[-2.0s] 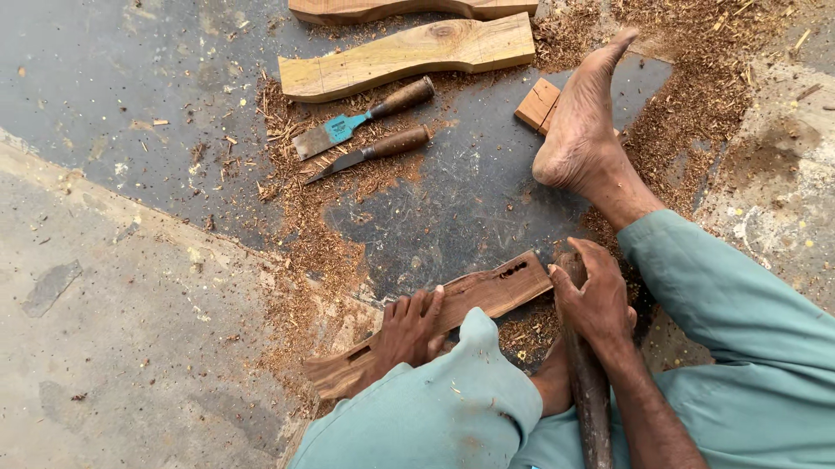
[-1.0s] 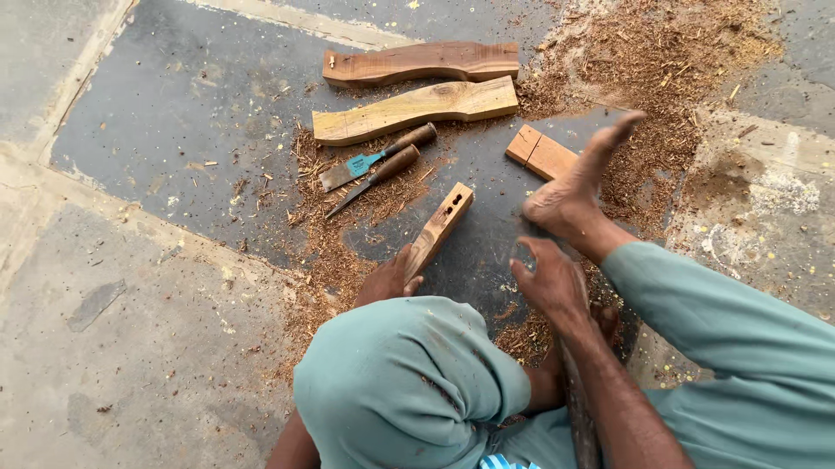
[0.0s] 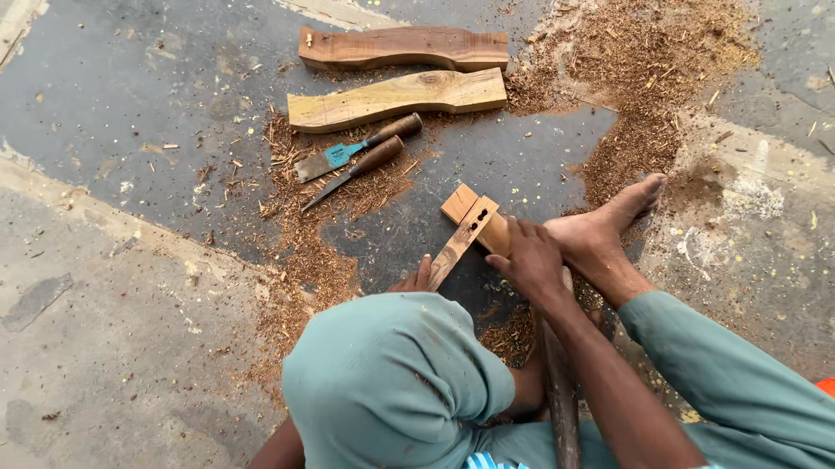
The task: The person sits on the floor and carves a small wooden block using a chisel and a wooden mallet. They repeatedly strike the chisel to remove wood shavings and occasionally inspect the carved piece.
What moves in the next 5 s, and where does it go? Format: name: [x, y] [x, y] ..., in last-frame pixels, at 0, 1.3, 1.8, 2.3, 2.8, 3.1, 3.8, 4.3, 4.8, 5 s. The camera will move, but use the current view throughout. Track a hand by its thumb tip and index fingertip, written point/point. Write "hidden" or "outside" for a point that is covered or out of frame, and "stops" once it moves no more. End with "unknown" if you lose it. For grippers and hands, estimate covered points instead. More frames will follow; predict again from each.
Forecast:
curved wooden piece with mortise holes: [444, 263] [456, 247] stops
wooden mallet: [560, 378] [604, 359] [597, 312] [574, 296] [572, 296] [566, 292] [571, 289] [711, 243] [571, 147] [555, 160]
wide teal-bladed chisel: [359, 146] [359, 146] [359, 146] [359, 146] [372, 135] [482, 107] [495, 125] [517, 175] [502, 183] [498, 182]
narrow dark-bladed chisel: [354, 172] [354, 173] [373, 140] [432, 169] [416, 184] stops
left hand: [432, 308]/[422, 269] [399, 188]/[395, 179] [384, 167]/[385, 148] [456, 182]/[439, 171] [389, 140]/[390, 120] [456, 144]/[439, 132] [482, 165]/[470, 157] [519, 212]/[511, 205] [505, 196]/[497, 188] [502, 190]/[496, 164]
right hand: [494, 260]/[517, 219] [598, 402]/[591, 376] [582, 299]/[586, 300] [562, 277]/[567, 278] [559, 276]/[564, 277] [556, 275]/[561, 273] [561, 278]/[566, 277] [604, 284]/[637, 240] [590, 221]/[567, 93] [587, 216]/[575, 76]

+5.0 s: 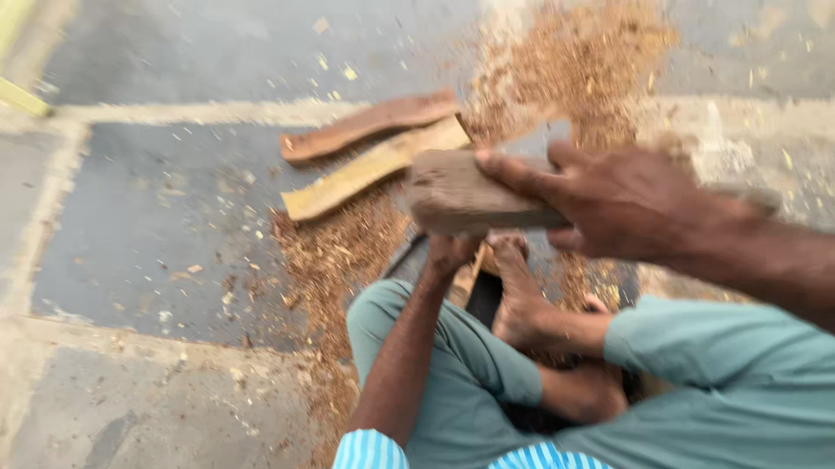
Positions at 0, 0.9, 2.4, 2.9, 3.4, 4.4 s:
wooden mallet: [515, 193] [522, 182] [577, 236] [543, 169] [624, 205] [636, 204]
wide teal-bladed chisel: [473, 229] [460, 225] [460, 215] [459, 201] [444, 191] [486, 223]
left hand: [487, 223]/[476, 201] [489, 226]/[481, 203] [507, 192]/[495, 190] [493, 233]/[486, 206] [487, 237]/[474, 234] [541, 232]/[534, 210]
right hand: [557, 232]/[503, 127] [552, 247]/[502, 132] [564, 256]/[580, 210] [573, 242]/[523, 131] [622, 274]/[635, 157] [647, 247]/[668, 148]

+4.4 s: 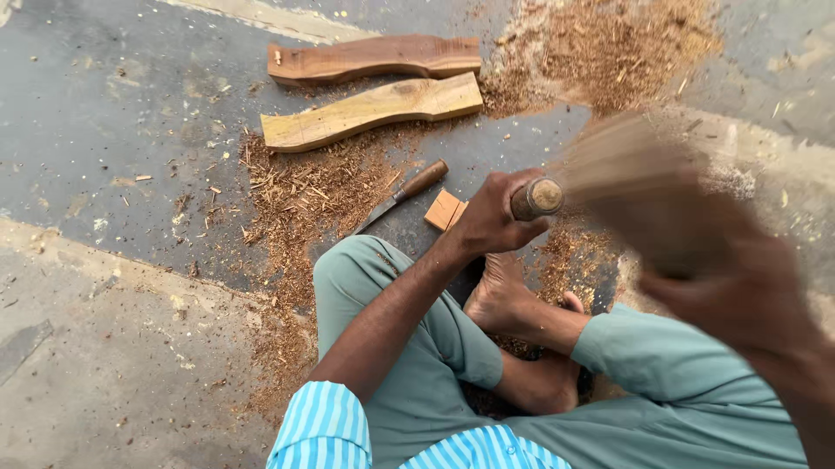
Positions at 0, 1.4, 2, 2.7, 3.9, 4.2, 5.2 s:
wooden mallet: [659, 215] [672, 264] [668, 209] [485, 61] [617, 330] [622, 329] [622, 234]
wide teal-bladed chisel: [522, 206] [429, 176] [427, 169] [433, 177] [466, 193] [487, 196] [522, 223]
left hand: [547, 222]/[544, 196] [465, 166]/[446, 172] [450, 161]/[433, 153] [460, 164]/[449, 156] [504, 195]/[483, 190] [515, 201]/[500, 198] [543, 236]/[546, 212]
right hand: [657, 262]/[714, 163] [621, 318]/[691, 235] [622, 274]/[687, 176] [494, 169]/[445, 29] [591, 351]/[619, 295] [594, 352]/[631, 288] [615, 304]/[677, 198]

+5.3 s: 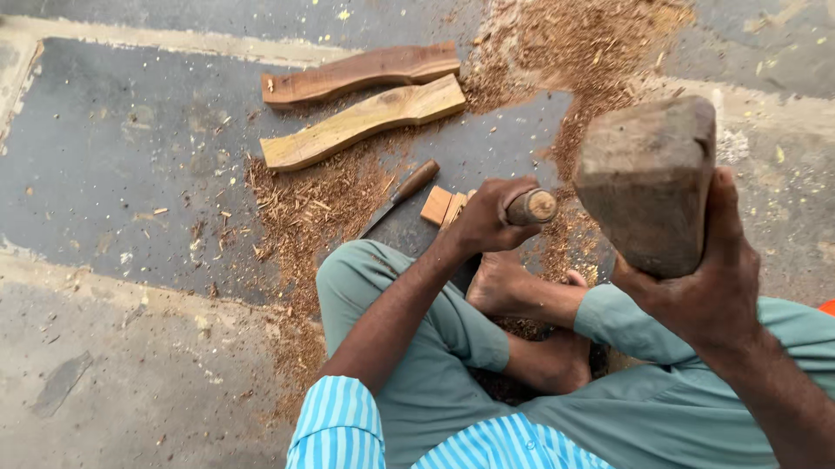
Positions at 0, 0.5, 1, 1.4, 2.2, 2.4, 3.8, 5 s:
wooden mallet: [652, 195] [611, 273] [601, 255] [598, 113] [438, 88] [539, 131] [623, 263] [625, 254]
wide teal-bladed chisel: [515, 211] [426, 156] [421, 165] [421, 170] [420, 178] [405, 176] [345, 206] [345, 206]
narrow dark-bladed chisel: [394, 202] [394, 202] [394, 202] [394, 202] [394, 202] [394, 202] [401, 202] [457, 180]
left hand: [540, 226]/[538, 201] [457, 150]/[446, 138] [451, 140]/[434, 146] [443, 143]/[428, 145] [441, 150]/[431, 156] [402, 137]/[391, 144] [436, 186]/[434, 167] [510, 166]/[493, 159]
right hand: [608, 264]/[657, 166] [595, 273]/[614, 243] [582, 269]/[598, 233] [591, 182]/[608, 74] [504, 151]/[443, 51] [539, 185]/[534, 72] [598, 268]/[630, 217] [608, 252]/[617, 230]

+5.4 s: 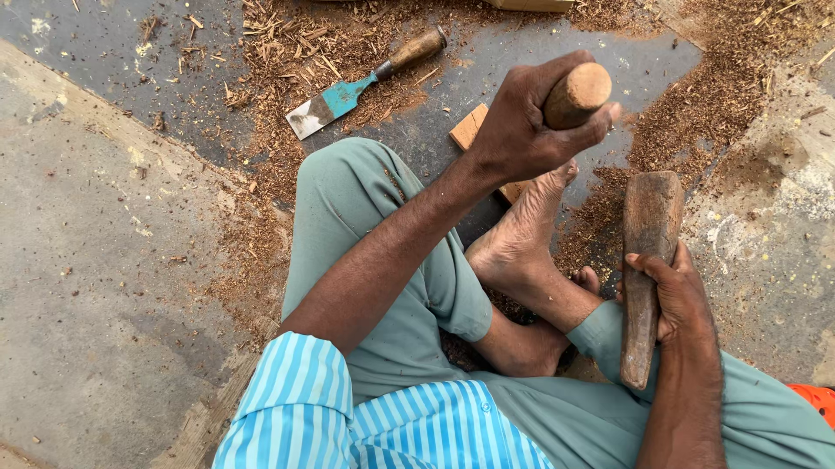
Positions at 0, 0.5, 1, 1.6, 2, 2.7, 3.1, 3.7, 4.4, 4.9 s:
wooden mallet: [647, 264] [646, 265] [647, 263] outside outside [707, 293] [707, 286] outside outside [632, 187]
narrow dark-bladed chisel: [555, 117] [565, 119] [564, 131] [540, 155] [532, 153] [558, 83] [497, 77] [494, 105] [523, 169] [530, 161]
left hand: [613, 122]/[603, 83] [625, 143]/[613, 105] [621, 144]/[608, 122] [579, 161]/[563, 152] [568, 162]/[565, 142] [589, 135]/[570, 121] [530, 79]/[520, 73] [526, 105]/[514, 97] [551, 173]/[539, 159] [554, 170]/[542, 155]
right hand: [633, 258]/[652, 235] [632, 257]/[649, 235] [634, 258]/[652, 234] [792, 275]/outside [665, 268]/[786, 119] [646, 335]/[671, 301] [642, 328]/[664, 294] [765, 210]/[813, 106] [663, 267]/[807, 104] [637, 264]/[716, 159]

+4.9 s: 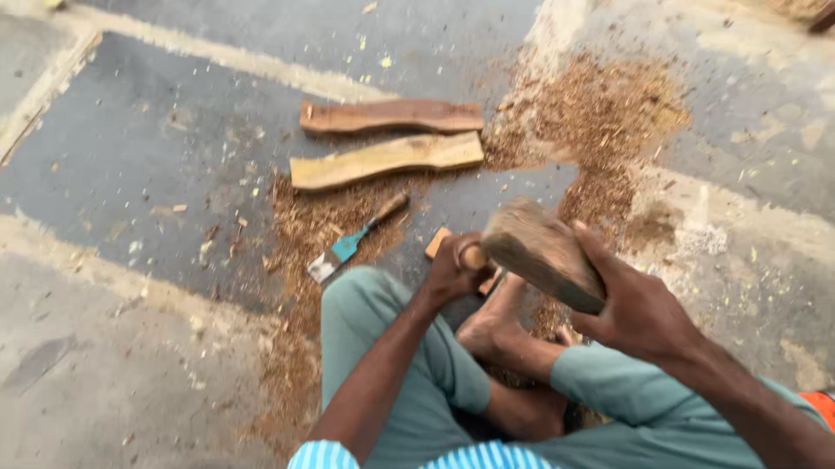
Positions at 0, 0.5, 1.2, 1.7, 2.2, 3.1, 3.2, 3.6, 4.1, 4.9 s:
wooden mallet: [551, 261] [590, 340] [586, 333] [700, 286] [528, 210] [562, 174] [554, 186] [618, 266] [560, 200] [602, 311]
narrow dark-bladed chisel: [471, 258] [484, 239] [473, 212] [496, 239] [488, 232] [475, 220] [477, 220] [485, 206] [478, 227] [492, 212]
left hand: [499, 263]/[488, 255] [506, 240]/[496, 235] [515, 195]/[497, 202] [527, 238]/[513, 235] [507, 234]/[496, 226] [512, 202]/[500, 210] [511, 185]/[505, 197] [512, 187]/[508, 188] [512, 215]/[505, 212] [521, 193]/[516, 194]
right hand: [576, 312]/[592, 231] [575, 344]/[574, 338] [571, 347]/[571, 335] [685, 289]/[689, 255] [571, 254]/[579, 171] [565, 238]/[593, 149] [567, 248]/[594, 162] [596, 288]/[617, 252] [592, 246]/[607, 174] [587, 319]/[591, 310]

